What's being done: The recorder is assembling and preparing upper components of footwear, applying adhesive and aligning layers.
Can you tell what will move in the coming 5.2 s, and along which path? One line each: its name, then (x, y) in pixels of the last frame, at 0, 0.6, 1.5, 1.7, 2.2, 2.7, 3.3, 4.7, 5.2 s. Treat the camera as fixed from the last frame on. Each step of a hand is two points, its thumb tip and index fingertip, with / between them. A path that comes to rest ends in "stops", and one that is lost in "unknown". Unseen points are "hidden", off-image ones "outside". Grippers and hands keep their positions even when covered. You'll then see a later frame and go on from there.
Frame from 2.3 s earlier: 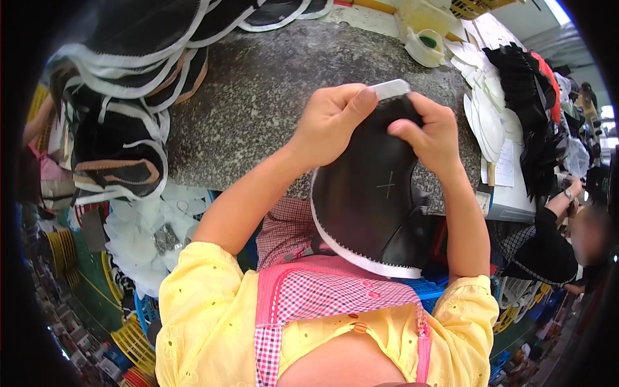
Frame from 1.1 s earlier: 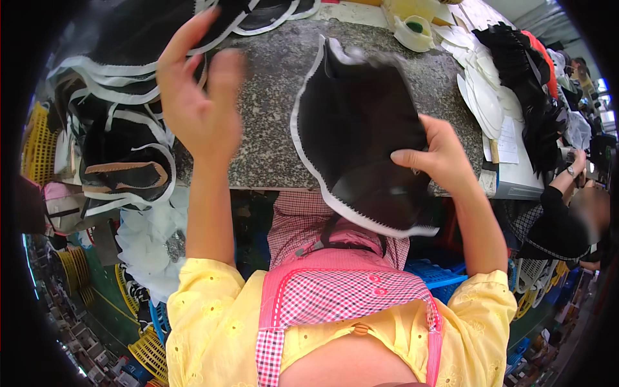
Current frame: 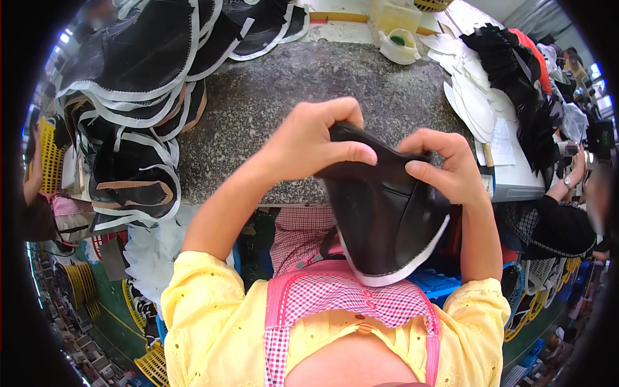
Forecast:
black fur-lined shoe upper with white trim: (385, 208) (376, 229) (380, 202) (379, 198) (374, 229) (372, 238) (402, 225) (377, 175) (338, 128)
left hand: (372, 161)/(347, 136) (366, 196)/(360, 178) (354, 206)/(350, 212) (352, 207)/(349, 214) (377, 207)/(350, 180) (386, 217)/(378, 182) (406, 148)/(403, 139) (379, 117)/(369, 85) (380, 159)/(380, 154)
right hand: (408, 165)/(404, 157) (391, 185)/(402, 168) (402, 220)/(406, 212) (401, 218)/(408, 212) (400, 220)/(408, 216) (395, 195)/(404, 194) (438, 178)/(434, 192) (421, 165)/(423, 158) (384, 161)/(388, 157)

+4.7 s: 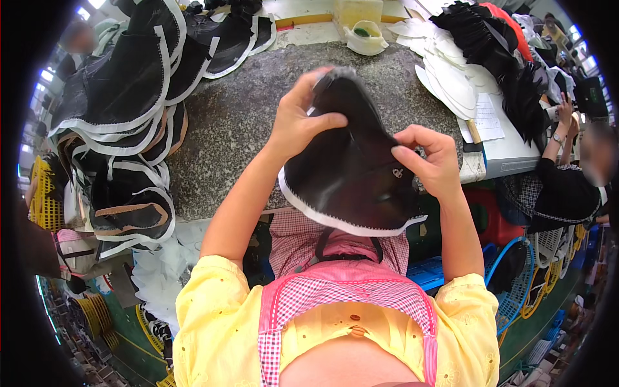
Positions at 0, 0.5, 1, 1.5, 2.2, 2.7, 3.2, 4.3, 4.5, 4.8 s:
black fur-lined shoe upper with white trim: (350, 169) (306, 130) (328, 143) (330, 142) (328, 147) (266, 68) (288, 124) (275, 119) stops
left hand: (344, 113)/(330, 84) (351, 153)/(351, 148) (364, 178)/(361, 169) (368, 179)/(364, 172) (374, 209)/(388, 198) (301, 114)/(303, 105) (289, 178)/(300, 161) (271, 161)/(273, 149) (278, 162)/(277, 150) (275, 163)/(275, 157)
right hand: (393, 152)/(395, 144) (355, 154)/(359, 150) (391, 176)/(394, 173) (377, 176)/(380, 176) (367, 213)/(369, 193) (400, 116)/(399, 114) (359, 189)/(347, 178) (315, 156)/(288, 142) (312, 157)/(284, 142) (309, 161)/(286, 153)

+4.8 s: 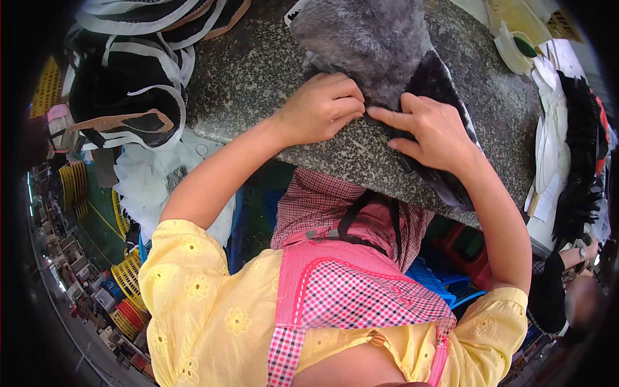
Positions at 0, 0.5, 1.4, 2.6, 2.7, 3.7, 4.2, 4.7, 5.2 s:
black fur-lined shoe upper with white trim: (382, 58) (384, 62) (394, 70) (425, 86) (434, 87) (479, 286) (469, 292) (461, 335) (379, 309)
left hand: (354, 114)/(360, 109) (350, 117)/(353, 111) (330, 104)/(342, 100) (358, 111)/(370, 96) (367, 115)/(382, 102) (546, 226)/(543, 206) (529, 242)/(520, 214) (549, 251)/(547, 227) (506, 227)/(503, 220)
right hand: (397, 139)/(376, 113) (396, 137)/(389, 121) (438, 178)/(438, 157) (512, 205)/(525, 198) (522, 212)/(534, 204) (520, 265)/(520, 257) (517, 275)/(511, 270) (494, 365)/(489, 363) (392, 324)/(391, 326)

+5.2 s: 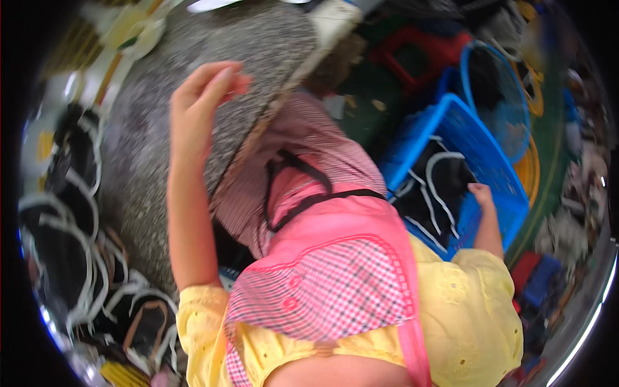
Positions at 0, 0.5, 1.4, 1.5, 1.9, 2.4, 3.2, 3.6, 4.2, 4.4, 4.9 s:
black shoe upper with white trim: (53, 261) (53, 261) hidden hidden (125, 247) (163, 211) (172, 209) (171, 200) (165, 200) (166, 204) (164, 205)
left hand: (228, 74)/(238, 69) (73, 196)/(51, 206) unknown
right hand: (469, 181)/(473, 182) (284, 55)/(279, 54) (193, 94)/(181, 89) (180, 98)/(162, 86) (247, 31)/(216, 10) (193, 107)/(178, 100) (171, 129)/(164, 117) (169, 135)/(162, 128) (162, 144)/(158, 124) (165, 146)/(162, 129) (165, 151)/(165, 136)

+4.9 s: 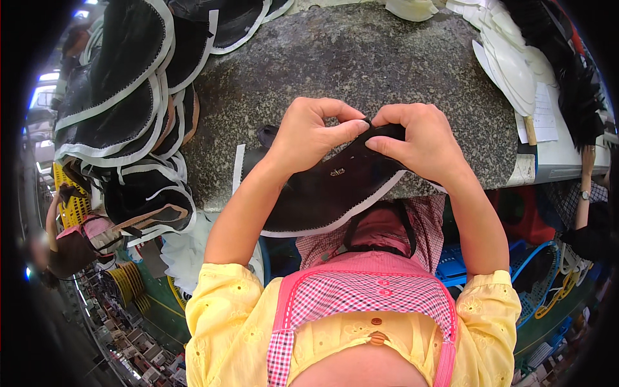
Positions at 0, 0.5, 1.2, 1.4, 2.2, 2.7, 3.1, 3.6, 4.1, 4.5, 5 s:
black shoe upper with white trim: (327, 186) (355, 183) (349, 190) (351, 186) (340, 160) (424, 56) (405, 116) (383, 122) stops
white notched heel stiffener: hidden hidden hidden hidden hidden hidden (520, 70) (520, 70) (524, 90) hidden (398, 190)
left hand: (362, 128)/(358, 122) (377, 151)/(368, 104) (379, 137)/(371, 127) (378, 134)/(372, 126) (360, 106)/(354, 110) outside (383, 200)/(400, 145) (485, 112)/(480, 94) (503, 111)/(510, 70) (509, 97)/(503, 62) (351, 146)/(341, 103)
right hand: (373, 143)/(378, 125) (382, 138)/(384, 132) (388, 132)/(395, 130) (389, 131)/(395, 130) (459, 102)/(443, 76) (537, 34)/outside (397, 189)/(392, 172) (492, 62)/(499, 60) (516, 71)/(514, 72) (609, 146)/(606, 148) (456, 169)/(463, 158)

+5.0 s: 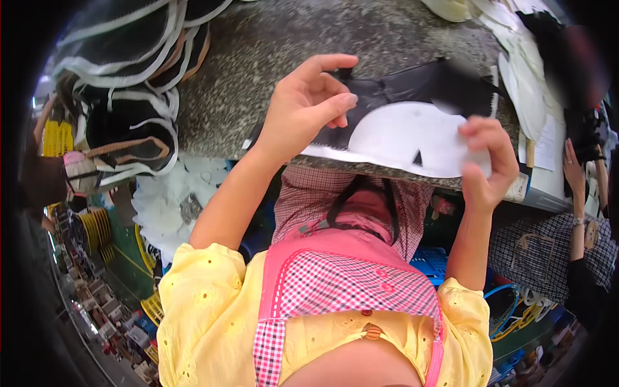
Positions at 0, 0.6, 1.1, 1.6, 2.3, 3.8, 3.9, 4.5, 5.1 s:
black shoe upper with white trim: (406, 89) (406, 89) (406, 89) (406, 89) (406, 89) (370, 157) (365, 168) (358, 190) (410, 98)
white notched heel stiffener: (414, 137) (307, 125) (314, 125) (316, 125) (324, 123) hidden hidden hidden hidden
left hand: (359, 104)/(357, 64) (300, 135)/(304, 124) (300, 136)/(305, 124) (319, 168)/(318, 122) (312, 172)/(324, 122) (350, 135)/(335, 113) (351, 146)/(334, 123) (372, 162)/(354, 149) (315, 6)/outside
right hand: (458, 151)/(467, 143) (369, 134)/(376, 117) (367, 138)/(373, 129) (358, 137)/(364, 136) (358, 142)/(367, 138) (382, 143)/(393, 118) (377, 158)/(388, 129) (380, 189)/(377, 181) (461, 85)/(444, 96)

